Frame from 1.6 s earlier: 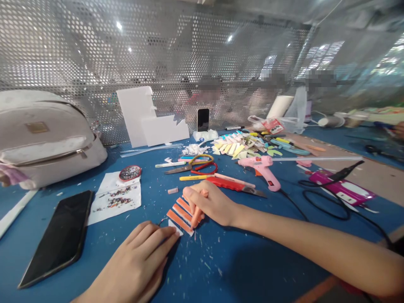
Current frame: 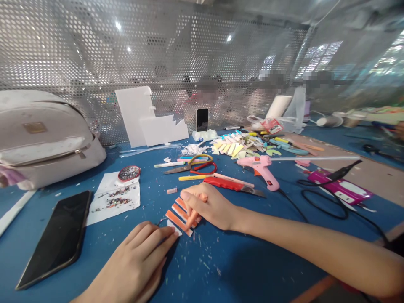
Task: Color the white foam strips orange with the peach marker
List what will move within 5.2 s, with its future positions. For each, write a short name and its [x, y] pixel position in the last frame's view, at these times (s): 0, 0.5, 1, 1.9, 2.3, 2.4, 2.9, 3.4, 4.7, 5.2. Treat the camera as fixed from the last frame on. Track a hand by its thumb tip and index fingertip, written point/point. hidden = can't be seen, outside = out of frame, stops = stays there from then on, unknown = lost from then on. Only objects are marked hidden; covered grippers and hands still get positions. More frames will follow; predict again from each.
peach marker: [194, 214] [199, 215] [198, 210] [193, 205] [192, 206] [192, 206] [193, 205] [191, 206] [197, 208] [199, 210]
right hand: [178, 192]/[198, 218] [180, 189]/[201, 224] [181, 187]/[204, 213] [181, 186]/[195, 206] [181, 186]/[194, 206] [181, 186]/[194, 207] [181, 186]/[196, 206] [180, 187]/[196, 204] [181, 185]/[197, 213] [182, 186]/[197, 221]

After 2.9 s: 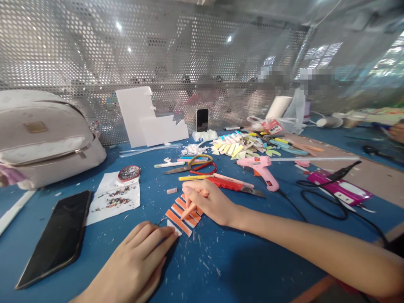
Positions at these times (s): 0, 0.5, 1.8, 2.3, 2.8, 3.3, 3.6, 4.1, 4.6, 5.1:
right hand: [181, 186]/[196, 206] [180, 187]/[196, 204] [181, 185]/[196, 213] [182, 185]/[197, 221] [181, 186]/[195, 208] [181, 186]/[198, 208] [181, 187]/[198, 202] [181, 188]/[196, 203] [181, 188]/[197, 203] [181, 188]/[193, 206]

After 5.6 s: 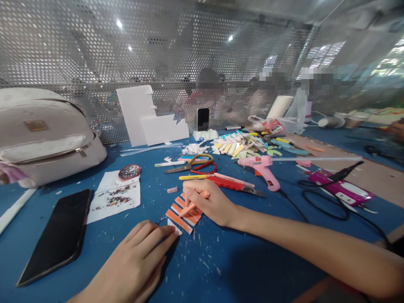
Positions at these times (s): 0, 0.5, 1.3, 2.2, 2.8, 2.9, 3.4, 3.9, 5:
peach marker: [193, 205] [192, 205] [191, 205] [195, 209] [199, 208] [197, 208] [201, 213] [199, 207] [199, 212]
right hand: [182, 187]/[195, 205] [182, 187]/[200, 203] [181, 188]/[198, 203] [180, 186]/[195, 207] [185, 182]/[197, 216] [184, 185]/[197, 218] [186, 184]/[197, 226] [186, 183]/[197, 218] [186, 184]/[196, 227]

